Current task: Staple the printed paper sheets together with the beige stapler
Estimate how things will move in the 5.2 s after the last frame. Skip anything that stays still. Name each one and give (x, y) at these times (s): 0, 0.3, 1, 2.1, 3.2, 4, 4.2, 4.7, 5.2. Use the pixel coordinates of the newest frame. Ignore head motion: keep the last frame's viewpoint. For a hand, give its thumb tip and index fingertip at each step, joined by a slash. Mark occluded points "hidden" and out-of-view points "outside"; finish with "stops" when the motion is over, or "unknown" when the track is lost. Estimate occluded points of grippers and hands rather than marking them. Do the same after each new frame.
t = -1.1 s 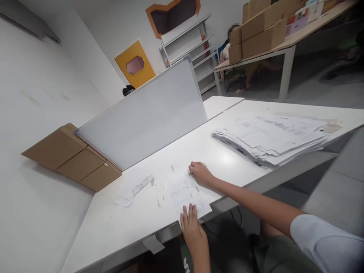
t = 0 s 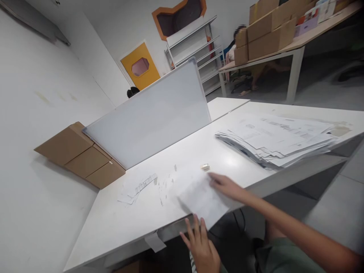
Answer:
beige stapler: (205, 168) (205, 168) (197, 169) (184, 158) (182, 161) (181, 161) (182, 162) (183, 161) (185, 160)
printed paper sheets: (204, 200) (252, 142) (252, 130) stops
paper sheets with printed table: (143, 183) (145, 184) (157, 186) (171, 177) (170, 178) (173, 178) (173, 179) (174, 181) (163, 173)
left hand: (197, 236)/(198, 215) (152, 191)/(149, 185) (153, 189)/(151, 190) (169, 182)/(166, 176) (170, 181)/(169, 177) (170, 181)/(170, 177) (171, 181)/(170, 177) (172, 189)/(170, 183) (166, 184)/(165, 178)
right hand: (212, 180)/(204, 175) (255, 127)/(256, 126) (189, 169)/(188, 167) (178, 160)/(179, 162) (180, 165)/(175, 162) (180, 165)/(175, 166) (180, 166)/(176, 167) (180, 166)/(175, 165) (173, 161)/(170, 168)

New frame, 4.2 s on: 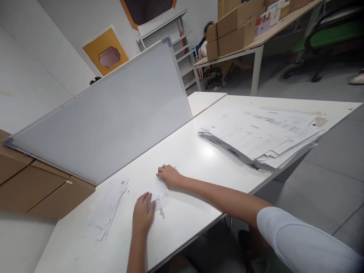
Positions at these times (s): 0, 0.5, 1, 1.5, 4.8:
paper sheets with printed table: (156, 194) (157, 196) (142, 192) (153, 164) (245, 133)
left hand: (152, 201)/(152, 194) (154, 212)/(152, 201) (146, 209)/(144, 200) (120, 202)/(108, 203) (166, 198)/(167, 187)
right hand: (163, 178)/(158, 179) (163, 178)/(157, 177) (153, 176)/(150, 185) (172, 161)/(168, 156) (164, 170)/(160, 168)

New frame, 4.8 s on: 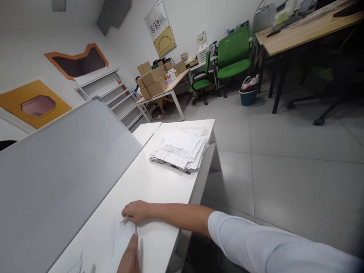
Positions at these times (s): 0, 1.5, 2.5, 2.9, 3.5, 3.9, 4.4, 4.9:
beige stapler: (126, 218) (132, 227) (135, 226) (131, 225) (135, 225) (135, 225) (137, 222) (137, 221)
faintly printed paper sheets: (121, 241) (133, 249) (134, 249) (131, 246) (135, 245) (136, 245) (134, 247) (138, 244)
left hand: (136, 252)/(136, 237) (132, 260)/(126, 254) (135, 260)/(130, 253) (135, 258)/(130, 251) (135, 256)/(131, 249) (136, 256)/(131, 250) (133, 261)/(131, 256) (134, 259)/(132, 258)
right hand: (128, 219)/(124, 218) (135, 223)/(132, 226) (138, 223)/(134, 224) (139, 222)/(135, 222) (139, 221)/(135, 221) (140, 220)/(136, 222) (142, 216)/(137, 219) (142, 215)/(137, 218)

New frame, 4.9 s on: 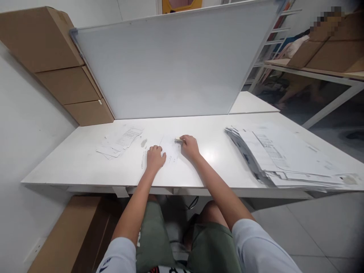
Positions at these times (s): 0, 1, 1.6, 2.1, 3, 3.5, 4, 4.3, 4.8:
faintly printed paper sheets: (169, 150) (170, 150) (168, 151) (167, 151) (166, 166) (200, 183) (255, 154) (277, 143) (277, 144)
left hand: (163, 153)/(162, 151) (164, 153)/(162, 151) (163, 153)/(162, 150) (163, 152)/(163, 149) (163, 177)/(159, 166) (132, 150)/(129, 143) (130, 148)/(127, 144) (130, 148)/(127, 144) (129, 144)/(126, 141)
right hand: (184, 142)/(179, 140) (184, 142)/(179, 140) (183, 143)/(179, 141) (181, 143)/(178, 142) (176, 152)/(172, 146) (216, 187)/(209, 171) unknown

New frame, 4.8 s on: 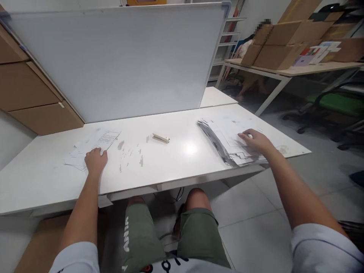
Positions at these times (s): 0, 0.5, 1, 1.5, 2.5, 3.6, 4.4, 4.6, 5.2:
paper sheets with dense text: (105, 141) (105, 141) (105, 141) (108, 142) (153, 154) stops
left hand: (104, 152)/(100, 149) (104, 150)/(99, 148) (104, 150)/(99, 147) (107, 153)/(108, 155) (152, 156)/(151, 149) (148, 153)/(144, 148) (148, 153)/(144, 148) (147, 153)/(144, 147) (145, 151)/(144, 146)
right hand: (238, 134)/(240, 134) (216, 138)/(225, 128) (220, 139)/(220, 133) (159, 139)/(157, 132) (162, 142)/(157, 139) (166, 141)/(161, 140) stops

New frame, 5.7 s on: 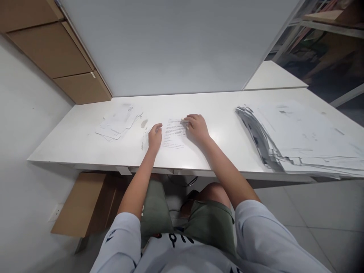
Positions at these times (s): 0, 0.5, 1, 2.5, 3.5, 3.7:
paper sheets with dense text: (174, 133) (173, 133) (174, 135) (160, 153) stops
left hand: (159, 129)/(163, 125) (160, 129)/(163, 126) (157, 131)/(162, 127) (135, 130)/(131, 127) stops
right hand: (189, 124)/(183, 120) (190, 123)/(182, 121) (188, 126)/(181, 122) (168, 175)/(173, 154) (170, 175)/(172, 156) (173, 174)/(172, 157)

